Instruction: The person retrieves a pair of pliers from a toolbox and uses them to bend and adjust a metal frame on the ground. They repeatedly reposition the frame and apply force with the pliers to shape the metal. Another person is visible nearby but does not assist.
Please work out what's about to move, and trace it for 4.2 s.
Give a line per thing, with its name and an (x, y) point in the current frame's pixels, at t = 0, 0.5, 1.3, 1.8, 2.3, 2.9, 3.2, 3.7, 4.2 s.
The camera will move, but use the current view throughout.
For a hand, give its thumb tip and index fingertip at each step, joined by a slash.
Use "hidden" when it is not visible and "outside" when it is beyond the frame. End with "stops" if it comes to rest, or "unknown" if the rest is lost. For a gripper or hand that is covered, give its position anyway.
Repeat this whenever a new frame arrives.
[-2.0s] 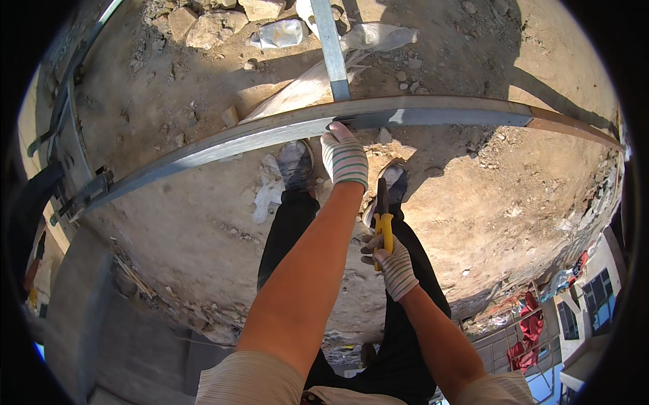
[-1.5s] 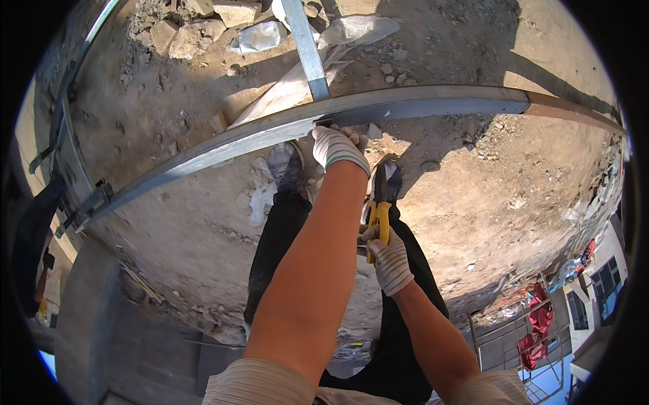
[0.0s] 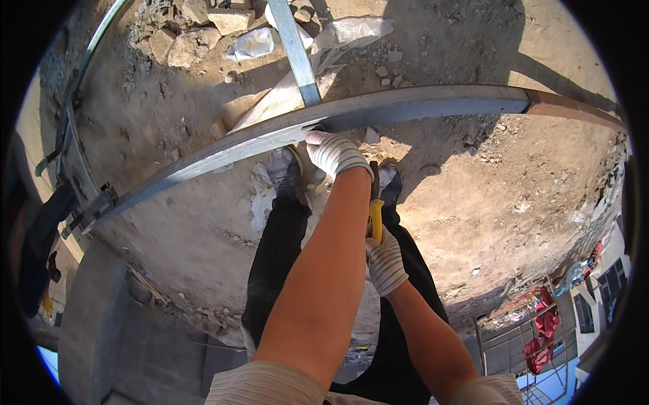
yellow-handled pliers: (375, 208) (372, 205) (378, 205) (377, 206) (375, 208) (363, 203) (365, 201) stops
right hand: (361, 242)/(361, 233) (359, 239)/(359, 231) (363, 232)/(364, 216) (361, 226)/(363, 215) (360, 228)/(362, 215) (355, 236)/(356, 230) (354, 236)/(354, 229) stops

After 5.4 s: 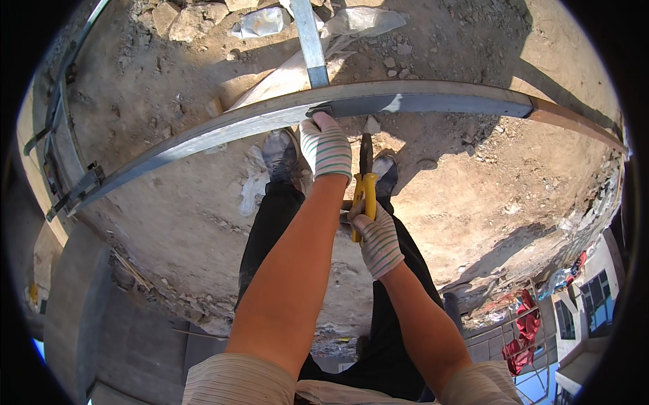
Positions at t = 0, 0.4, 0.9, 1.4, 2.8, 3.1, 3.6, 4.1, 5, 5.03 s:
yellow-handled pliers: (366, 182) (365, 183) (365, 183) (367, 182) (238, 72) (267, 64) (325, 53) (421, 222) (390, 225) (389, 224)
metal tube frame: (321, 97) (321, 97) (321, 97) (321, 97) (325, 99) (350, 98) (352, 95) stops
small square metal bracket: (320, 110) (321, 110) (323, 110) (334, 113) (334, 113) (334, 113) (334, 113) (334, 113) (356, 108) (356, 108)
left hand: (318, 111)/(328, 121) (321, 108)/(333, 120) (319, 112)/(334, 118) (318, 134)/(331, 140) (271, 170)/(291, 178) (286, 166)/(305, 177) (314, 157)/(325, 167) (334, 123)/(339, 133) (343, 114)/(351, 124) (342, 114)/(350, 124)
right hand: (353, 219)/(354, 209) (352, 219)/(352, 209) (352, 217)/(352, 208) (353, 214)/(353, 205) (243, 63)/(244, 53) (294, 45)/(305, 32) (353, 60)/(328, 37) (417, 259)/(425, 222) (389, 263)/(396, 232) (389, 263)/(396, 232)

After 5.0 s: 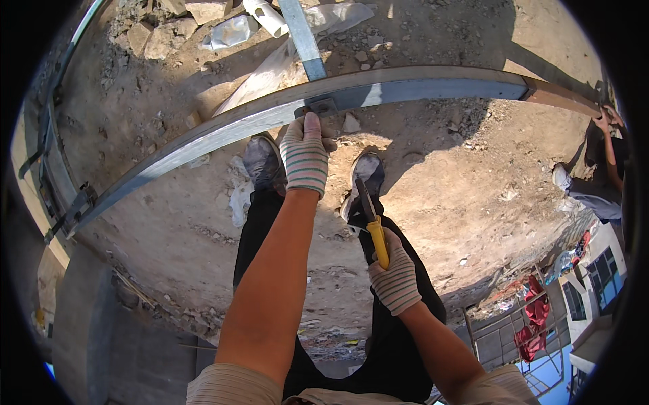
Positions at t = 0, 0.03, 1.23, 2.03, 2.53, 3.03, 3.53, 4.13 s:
yellow-handled pliers: (374, 224) (374, 224) (370, 220) (368, 217) (366, 218) (363, 218) (362, 218) (351, 223)
left hand: (312, 113)/(322, 123) (311, 114)/(322, 123) (311, 111)/(318, 124) (309, 108)/(318, 128) (303, 117)/(315, 128) (304, 116)/(316, 131) (297, 112)/(317, 127) (296, 115)/(306, 131)
right hand: (377, 264)/(382, 231) (377, 264)/(382, 230) (373, 262)/(378, 227) (370, 260)/(376, 226) (367, 261)/(373, 226) (365, 260)/(371, 226) (361, 260)/(369, 226) (354, 257)/(366, 225)

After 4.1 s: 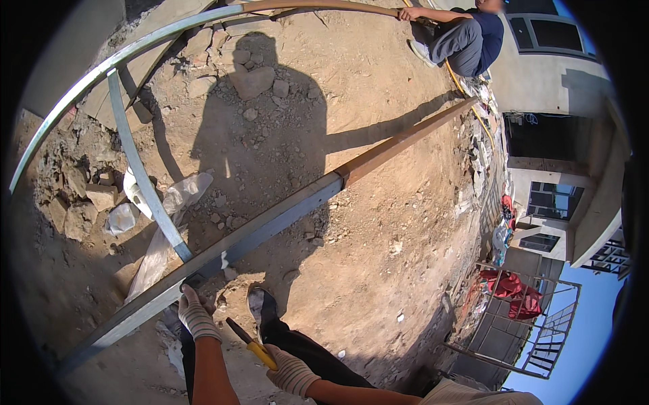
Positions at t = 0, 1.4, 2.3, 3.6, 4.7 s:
yellow-handled pliers: (255, 347) (262, 337) (259, 342) (257, 343) (254, 323)
small square metal bracket: (196, 281) (202, 283) (195, 274) (192, 272) (195, 267)
left hand: (183, 283)/(195, 293) (187, 286)/(203, 289) (186, 286)/(203, 287) (183, 278)/(196, 281) (184, 273)/(197, 276)
right hand: (269, 370)/(267, 344) (282, 360)/(271, 339) (275, 368)/(267, 345) (274, 370)/(267, 347) (269, 352)/(262, 328)

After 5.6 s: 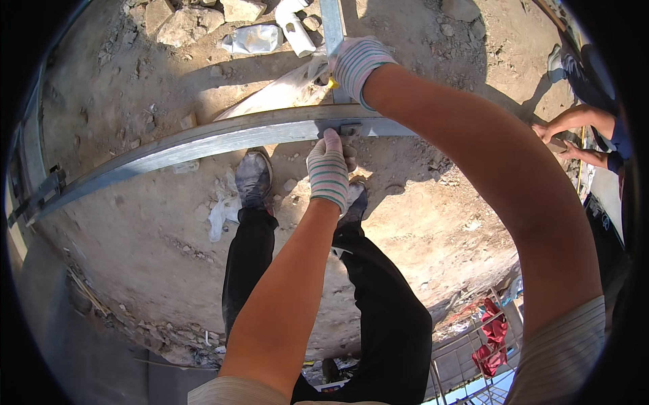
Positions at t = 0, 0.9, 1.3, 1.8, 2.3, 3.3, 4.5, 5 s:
metal tube frame: (343, 114) (328, 121) (325, 120) (323, 122) (317, 121) (340, 119) stops
small square metal bracket: (350, 130) (337, 135) (336, 135) (334, 134) (332, 134) (347, 133) stops
left hand: (331, 126)/(346, 141) (321, 131)/(329, 149) (320, 130)/(330, 147) (317, 129)/(326, 145) (322, 130)/(326, 145) (335, 136)/(336, 148) (338, 139)/(335, 148) (340, 138)/(331, 151)
right hand: (345, 71)/(351, 65) (349, 84)/(346, 76) (347, 85)/(345, 77) (348, 90)/(346, 81) (337, 84)/(337, 78) (344, 71)/(355, 73) stops

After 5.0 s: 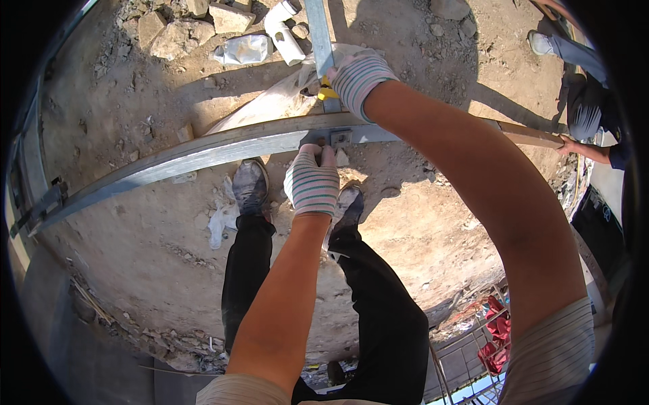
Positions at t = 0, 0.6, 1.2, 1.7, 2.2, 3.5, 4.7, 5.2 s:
yellow-handled pliers: (328, 92) (322, 143) (255, 230) (251, 224) (249, 220) (242, 212) (218, 174) (222, 171)
left hand: (330, 145)/(323, 158) (314, 180)/(326, 175) (263, 217)/(275, 214) (255, 209)/(274, 207) (253, 206)/(275, 202) (244, 197)/(271, 193) (198, 171)/(204, 163) (200, 166)/(207, 152)
right hand: (335, 80)/(346, 74) (345, 180)/(353, 144) (320, 157)/(320, 163) (326, 128)/(316, 137) (330, 129)/(314, 135) (331, 130)/(311, 140) (324, 123)/(319, 147) (328, 127)/(344, 149)

